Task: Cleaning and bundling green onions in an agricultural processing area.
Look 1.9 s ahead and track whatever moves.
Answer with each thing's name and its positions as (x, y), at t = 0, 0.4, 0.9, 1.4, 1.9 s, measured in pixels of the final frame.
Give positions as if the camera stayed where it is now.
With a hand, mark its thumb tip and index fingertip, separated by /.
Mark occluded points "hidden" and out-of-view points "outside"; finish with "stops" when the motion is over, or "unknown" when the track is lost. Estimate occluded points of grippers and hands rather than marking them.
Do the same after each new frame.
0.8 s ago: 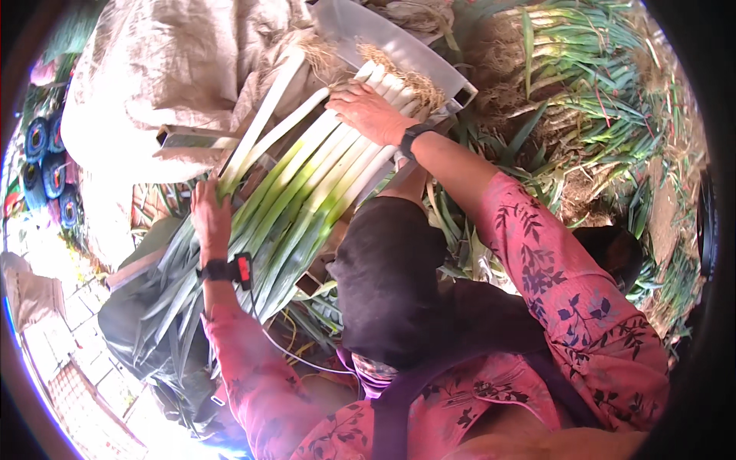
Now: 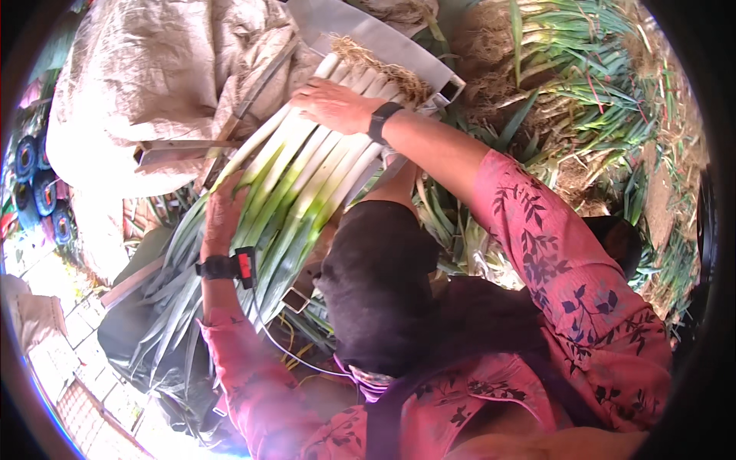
long green onion with a white stalk: (246, 153) (221, 184) (219, 156) (247, 148) (253, 147)
left hand: (245, 190)/(240, 171) (194, 208)/(194, 211) (209, 194)/(200, 183) (239, 172)/(230, 160) (251, 159)/(243, 146)
right hand: (301, 113)/(288, 101) (312, 119)/(296, 106) (311, 122)/(296, 108) (306, 124)/(292, 109) (294, 100)/(277, 93)

